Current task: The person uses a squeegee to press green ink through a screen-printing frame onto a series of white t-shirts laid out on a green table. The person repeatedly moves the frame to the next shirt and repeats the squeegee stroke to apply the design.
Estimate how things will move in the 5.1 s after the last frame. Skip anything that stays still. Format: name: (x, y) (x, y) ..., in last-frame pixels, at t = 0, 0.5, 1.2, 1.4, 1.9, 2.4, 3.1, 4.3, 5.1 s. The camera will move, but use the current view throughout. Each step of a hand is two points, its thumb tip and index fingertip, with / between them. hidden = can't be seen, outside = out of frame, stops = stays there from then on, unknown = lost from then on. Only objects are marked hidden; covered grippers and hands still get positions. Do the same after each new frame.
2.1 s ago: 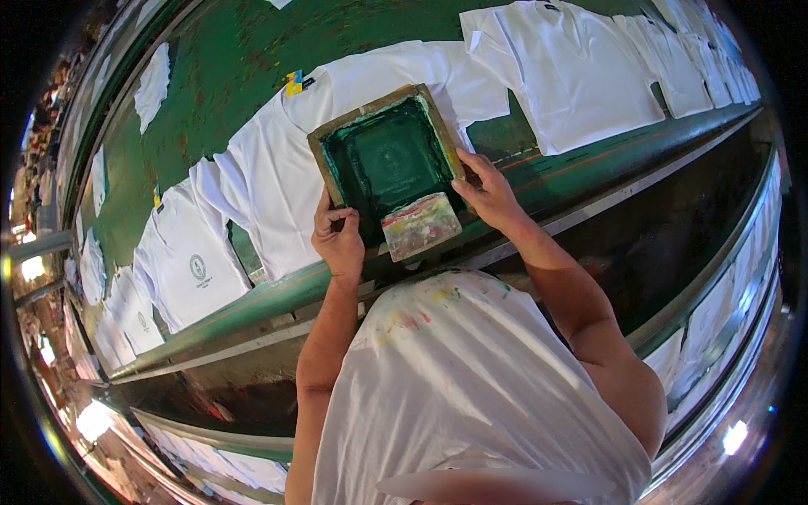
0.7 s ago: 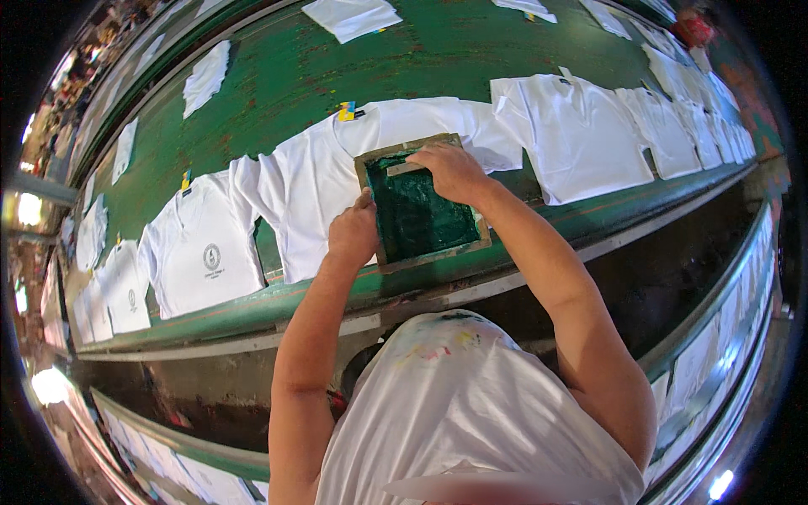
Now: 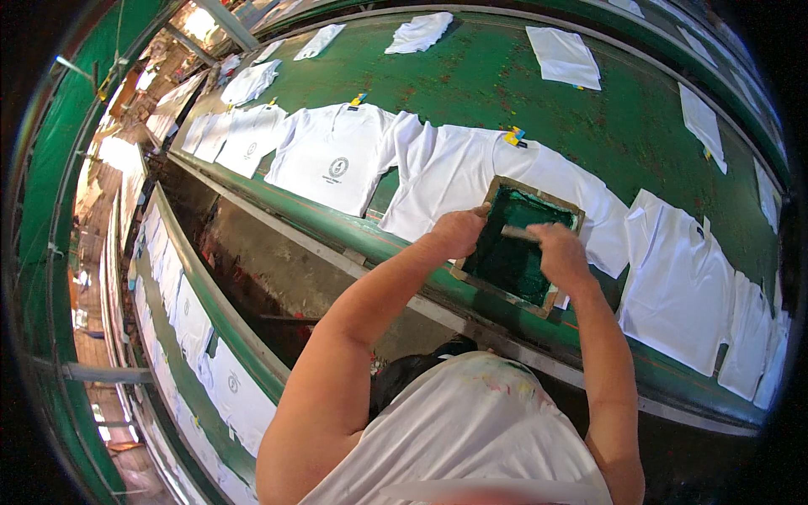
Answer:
wooden screen-printing frame with green mesh: (520, 245) (525, 241) (530, 243) (533, 241) (534, 244) (554, 264) (674, 368) (704, 381) (677, 315)
paint-stained squeegee: (528, 235) (509, 282) (522, 262) (512, 281) (517, 294) (532, 319) (638, 415) (675, 418) (662, 363)
left hand: (468, 240)/(481, 223) (473, 242)/(482, 226) (481, 242)/(487, 233) (486, 240)/(494, 224) (490, 246)/(501, 225) (503, 264)/(516, 246) (649, 362)/(646, 357) (687, 376)/(695, 369) (648, 324)/(653, 318)
right hand: (546, 246)/(532, 229) (528, 295)/(513, 274) (539, 276)/(522, 257) (527, 298)/(515, 278) (546, 302)/(562, 275) (592, 310)/(607, 290) (679, 411)/(687, 391) (699, 426)/(703, 413) (686, 354)/(695, 340)

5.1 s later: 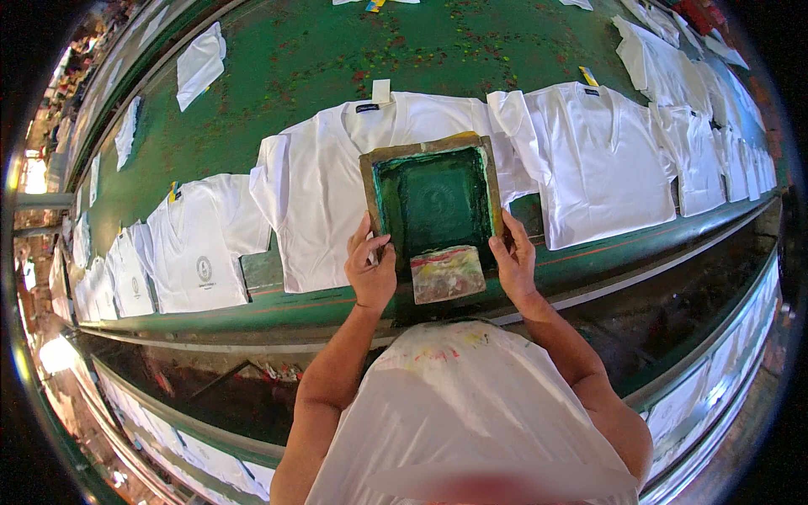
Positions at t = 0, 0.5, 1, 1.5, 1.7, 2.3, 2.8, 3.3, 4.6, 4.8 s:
paint-stained squeegee: (447, 274) (447, 274) (446, 269) (448, 266) (446, 258) (440, 161) (454, 246) (445, 169) (450, 207) (457, 236)
left hand: (388, 247)/(387, 238) (388, 245)/(387, 239) (388, 241)/(386, 236) (388, 235)/(386, 229) (391, 231)/(380, 209) (379, 227)/(387, 206) (385, 226)/(390, 204) (380, 228)/(387, 203) (378, 231)/(387, 208) (390, 225)/(390, 202)
right hand: (491, 239)/(501, 212) (492, 241)/(502, 210) (490, 233)/(500, 206) (461, 282)/(449, 262) (460, 270)/(446, 253) (456, 170)/(437, 157) (479, 255)/(452, 240) (465, 177)/(441, 165) (476, 214)/(445, 200) (480, 246)/(451, 232)

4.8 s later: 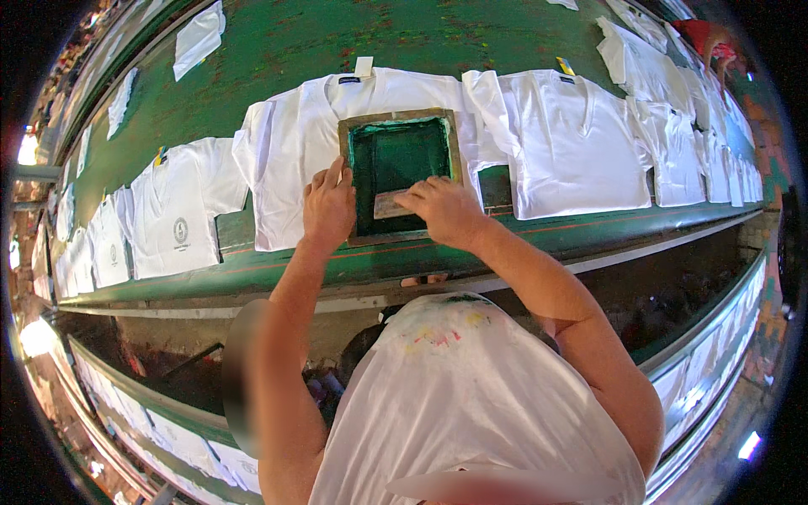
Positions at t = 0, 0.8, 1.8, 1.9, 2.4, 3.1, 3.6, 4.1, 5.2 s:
wooden screen-printing frame with green mesh: (401, 175) (405, 172) (616, 218) (617, 213) (645, 218) (630, 189) (597, 170) (593, 170) (587, 170)
paint-stained squeegee: (405, 202) (418, 242) (608, 276) (610, 271) (632, 269) (637, 234) (611, 216) stops
left hand: (345, 191)/(347, 170) (356, 206)/(361, 186) (590, 232)/(588, 229) (596, 227)/(592, 225) (625, 222)/(624, 217) (606, 201)/(613, 200) (569, 192)/(573, 190) (565, 191)/(567, 190) (563, 190)/(564, 181)
right hand: (428, 213)/(400, 198) (460, 201)/(469, 172) (640, 254)/(635, 234) (643, 252)/(636, 233) (667, 260)/(660, 245) (658, 217)/(652, 204) (631, 195)/(626, 180) (627, 195)/(624, 179) (628, 202)/(635, 184)

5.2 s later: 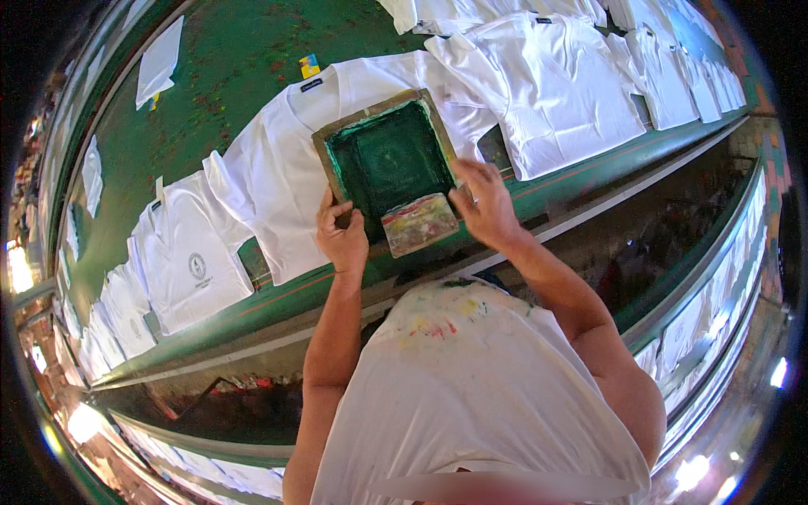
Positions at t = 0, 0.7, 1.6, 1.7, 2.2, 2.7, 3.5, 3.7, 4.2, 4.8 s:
wooden screen-printing frame with green mesh: (389, 168) (395, 165) (396, 166) (396, 165) (394, 164) (398, 166) (392, 164) (381, 161) (365, 165) (385, 168)
paint-stained squeegee: (419, 225) (397, 153) (402, 172) (389, 134) (409, 207) (383, 132) (408, 216) (410, 216) stops
left hand: (355, 210)/(349, 202) (335, 195)/(335, 177) (331, 197)/(335, 177) (331, 196)/(334, 178) (332, 200)/(334, 179) (330, 197)/(333, 174) (335, 191)/(333, 173) (334, 193)/(326, 173) (321, 198)/(310, 178) (341, 203)/(330, 187)
right hand: (453, 193)/(455, 165) (421, 153)/(395, 146) (424, 167)/(398, 167) (408, 130)/(382, 126) (432, 207)/(404, 200) (404, 130)/(378, 125) (423, 236)/(402, 218) (435, 245)/(418, 229) (539, 196)/(535, 185) (494, 188)/(484, 165)

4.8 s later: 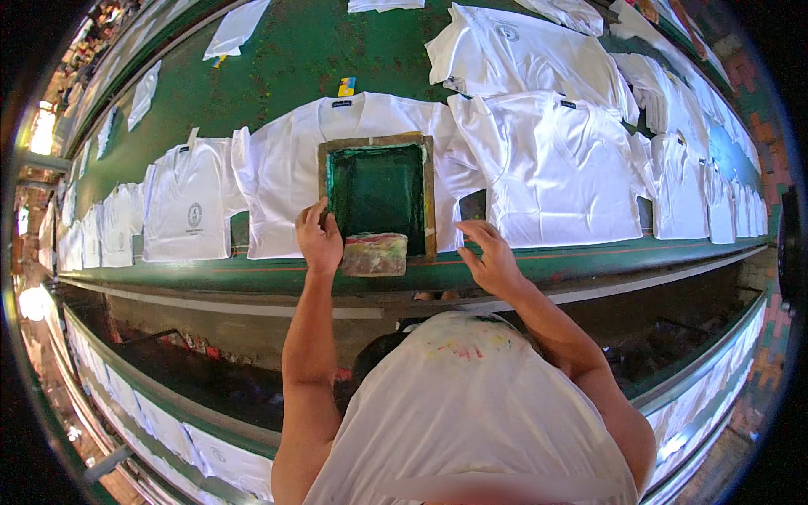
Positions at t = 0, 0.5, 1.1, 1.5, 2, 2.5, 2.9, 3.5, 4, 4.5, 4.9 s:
wooden screen-printing frame with green mesh: (376, 201) (381, 196) (581, 199) (636, 224) (641, 227) (603, 214) (592, 203) (587, 197) stops
paint-stained squeegee: (375, 255) (384, 264) (594, 255) (635, 273) (640, 281) (614, 266) (604, 249) (599, 245) (596, 245) (595, 244) (612, 241)
left hand: (328, 217)/(324, 199) (329, 221)/(318, 203) (543, 215)/(538, 195) (592, 242)/(588, 200) (585, 185)/(579, 146) (577, 228)/(570, 206) (563, 217)/(564, 202) (553, 214)/(555, 206) (551, 213)/(553, 206) (547, 211)/(548, 204) (548, 192)/(557, 159)
right hand: (462, 250)/(459, 226) (438, 243)/(441, 204) (618, 226)/(616, 208) (669, 253)/(668, 240) (674, 258)/(671, 245) (644, 234)/(640, 221) (625, 223)/(623, 212) (620, 224)/(622, 207) (617, 224)/(618, 207) (614, 223)/(616, 205) (611, 259)/(607, 241)

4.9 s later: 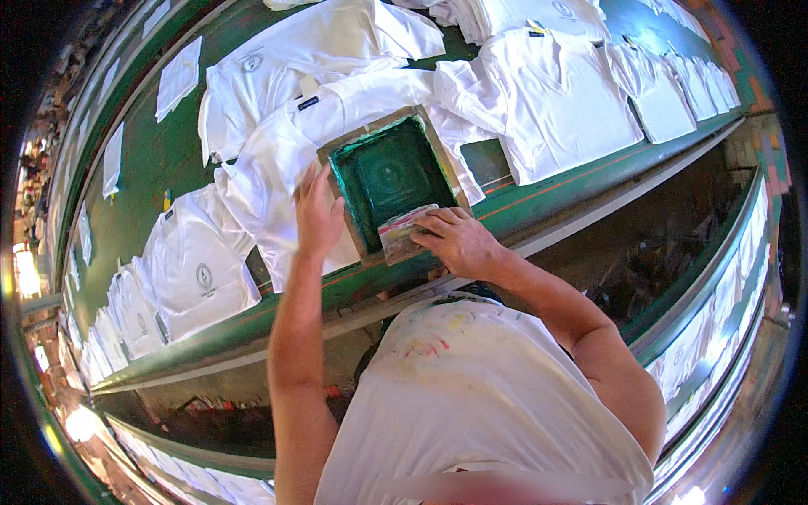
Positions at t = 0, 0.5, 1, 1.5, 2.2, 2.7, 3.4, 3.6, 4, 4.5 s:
paint-stained squeegee: (412, 234) (409, 226) (379, 144) (393, 191) (399, 185) (403, 208) (373, 151) (390, 187) (413, 232) (419, 232)
left hand: (341, 200)/(327, 166) (341, 197)/(337, 137) (341, 199)/(338, 140) (338, 201)/(336, 139) (344, 198)/(340, 138) (336, 203)/(333, 143) (335, 202)/(332, 144) (337, 202)/(334, 142) (338, 199)/(327, 145) (356, 215)/(350, 196)
right hand: (436, 247)/(415, 232) (432, 232)/(408, 219) (398, 143)/(374, 138) (416, 193)/(388, 186) (419, 182)/(399, 177) (420, 221)/(393, 208) (398, 154)/(373, 148) (415, 190)/(383, 184) (430, 245)/(404, 230) (453, 214)/(449, 181)

